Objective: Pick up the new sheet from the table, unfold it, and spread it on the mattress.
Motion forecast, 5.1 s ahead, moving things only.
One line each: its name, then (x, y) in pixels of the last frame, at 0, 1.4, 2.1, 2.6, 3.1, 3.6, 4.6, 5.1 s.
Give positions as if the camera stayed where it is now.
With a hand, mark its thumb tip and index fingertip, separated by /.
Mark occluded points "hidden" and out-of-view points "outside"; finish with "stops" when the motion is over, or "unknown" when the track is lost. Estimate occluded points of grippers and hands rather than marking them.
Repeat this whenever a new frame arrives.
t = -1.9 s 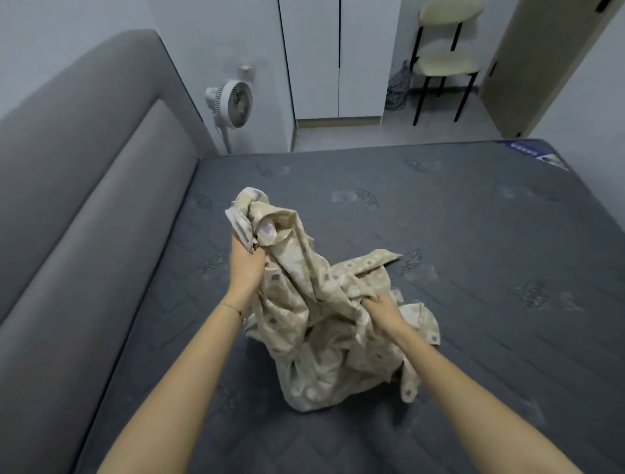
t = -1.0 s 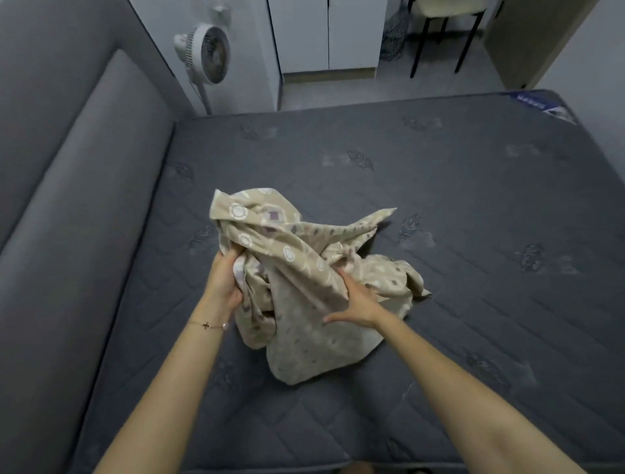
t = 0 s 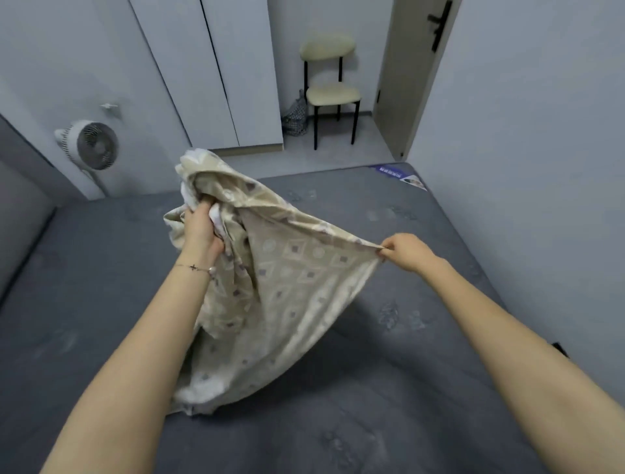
beige patterned bed sheet: (266, 283) (423, 239) (402, 293) (348, 377) (354, 401) (280, 387) (62, 388) (73, 405)
left hand: (216, 196)/(213, 193) (389, 211)/(386, 204) (326, 343)/(331, 332) (176, 432)/(201, 442) outside (100, 391)/(115, 408) outside outside
right hand: (381, 251)/(387, 262) (522, 225)/(543, 235) (408, 356)/(412, 350) (232, 427)/(229, 443) outside outside outside outside/(7, 467)

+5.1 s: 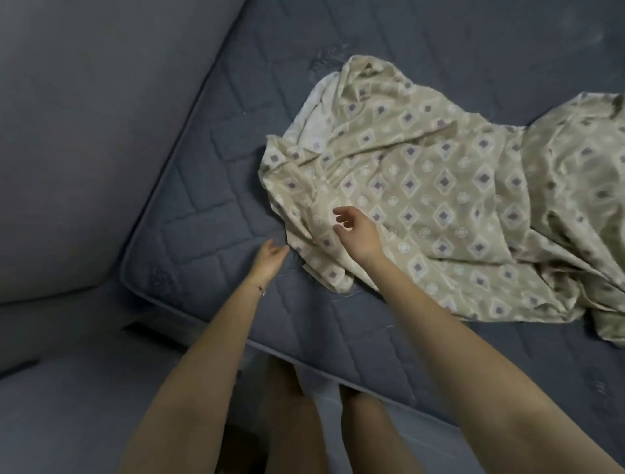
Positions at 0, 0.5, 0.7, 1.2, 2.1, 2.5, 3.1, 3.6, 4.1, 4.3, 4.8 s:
beige patterned bed sheet: (449, 200) (379, 208) (314, 221) (247, 248) (262, 246) (208, 252) (204, 267) (225, 275) (248, 278) (227, 318) (264, 277)
left hand: (287, 246)/(272, 242) (266, 243)/(270, 241) (181, 259)/(187, 256) (139, 302)/(139, 302) (172, 253)/(169, 257) (122, 273)/(127, 274) (142, 287)/(114, 290) (164, 317)/(170, 315) (183, 335)/(185, 327) (154, 353)/(152, 347) (184, 348)/(172, 342)
right hand: (337, 228)/(334, 215) (318, 235)/(318, 224) (269, 238)/(278, 223) (202, 240)/(211, 218) (220, 193)/(237, 184) (154, 196)/(163, 202) (165, 238)/(162, 230) (209, 306)/(229, 290) (215, 324)/(224, 326) (177, 360)/(184, 363) (225, 323)/(222, 301)

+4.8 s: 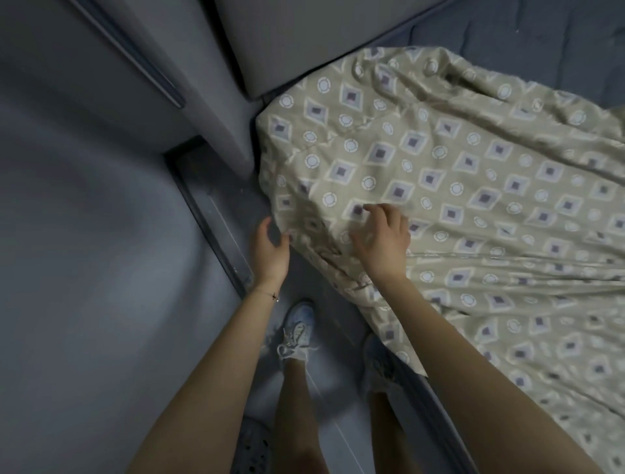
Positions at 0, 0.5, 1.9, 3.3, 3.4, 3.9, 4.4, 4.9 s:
beige patterned bed sheet: (464, 210) (491, 218) (432, 175) (458, 163) (466, 167) (476, 204) (502, 238) (547, 285)
left hand: (284, 231)/(269, 217) (337, 173)/(337, 152) (387, 64)/(372, 43) (285, 123)/(266, 109) (299, 139)/(274, 126) (266, 169)/(263, 182) (407, 301)/(406, 285) (479, 344)/(473, 342)
right hand: (353, 235)/(365, 210) (394, 173)/(411, 147) (430, 37)/(439, 14) (355, 132)/(349, 118) (380, 155)/(386, 131) (390, 238)/(394, 223) (459, 341)/(475, 338) (523, 408)/(522, 421)

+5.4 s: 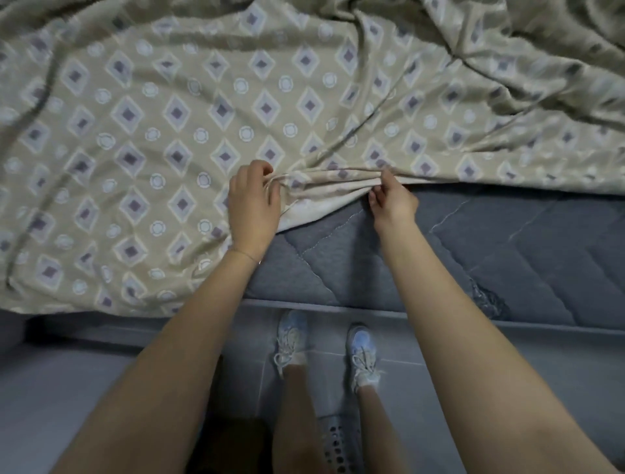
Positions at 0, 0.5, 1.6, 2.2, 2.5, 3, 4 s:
beige patterned bed sheet: (293, 117) (316, 117) (386, 182) (417, 194) (444, 194) (315, 127) (315, 127)
left hand: (273, 184)/(271, 176) (301, 197)/(298, 200) (392, 289)/(389, 274) (420, 278)/(414, 284) (445, 301)/(437, 301) (578, 290)/(576, 271) outside
right hand: (378, 171)/(381, 180) (387, 187)/(386, 190) (457, 305)/(459, 318) (504, 286)/(504, 283) (489, 345)/(490, 343) outside outside

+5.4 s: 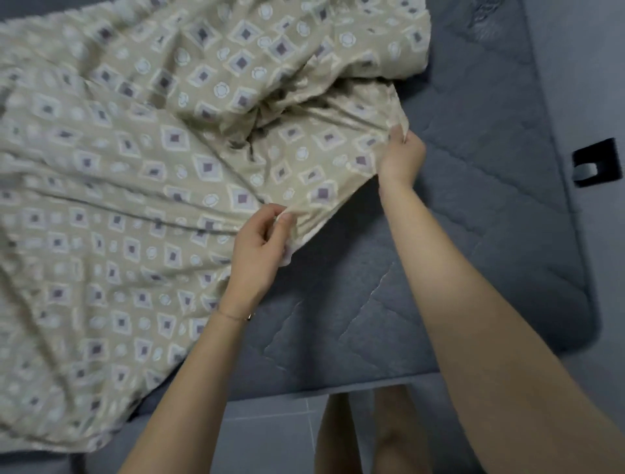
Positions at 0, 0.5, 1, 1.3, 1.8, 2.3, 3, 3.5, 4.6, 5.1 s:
beige patterned bed sheet: (171, 186) (274, 190) (300, 186) (352, 178) (399, 170) (381, 181) (282, 226) hidden outside outside
left hand: (288, 213)/(293, 229) (400, 229)/(401, 228) (433, 223)/(427, 205) (444, 205)/(436, 185) (491, 213)/(501, 181) (497, 203)/(493, 206) (507, 211)/(523, 212) unknown
right hand: (394, 133)/(377, 139) (525, 326)/(512, 313) (469, 200)/(494, 197) (516, 183)/(523, 203) (574, 288)/(571, 302) (569, 288)/(567, 290) (547, 289)/(540, 288) outside outside outside

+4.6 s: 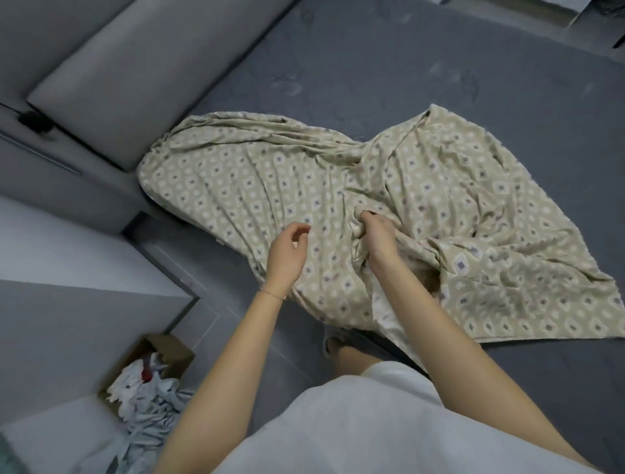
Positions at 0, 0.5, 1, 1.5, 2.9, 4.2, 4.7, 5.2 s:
beige patterned bed sheet: (391, 220) (326, 156) (288, 137) (282, 183) (327, 90) (290, 129) (274, 123) (299, 132)
left hand: (304, 233)/(310, 228) (217, 152)/(222, 151) (212, 125)/(214, 123) (206, 159)/(205, 159) (283, 66)/(288, 70) (178, 140)/(177, 144) (206, 155)/(207, 151) (243, 151)/(238, 157)
right hand: (357, 216)/(366, 228) (283, 138)/(278, 146) (259, 122)/(259, 132) (270, 178)/(287, 183) (298, 64)/(309, 71) (214, 179)/(219, 185) (226, 146)/(229, 152) (262, 147)/(276, 149)

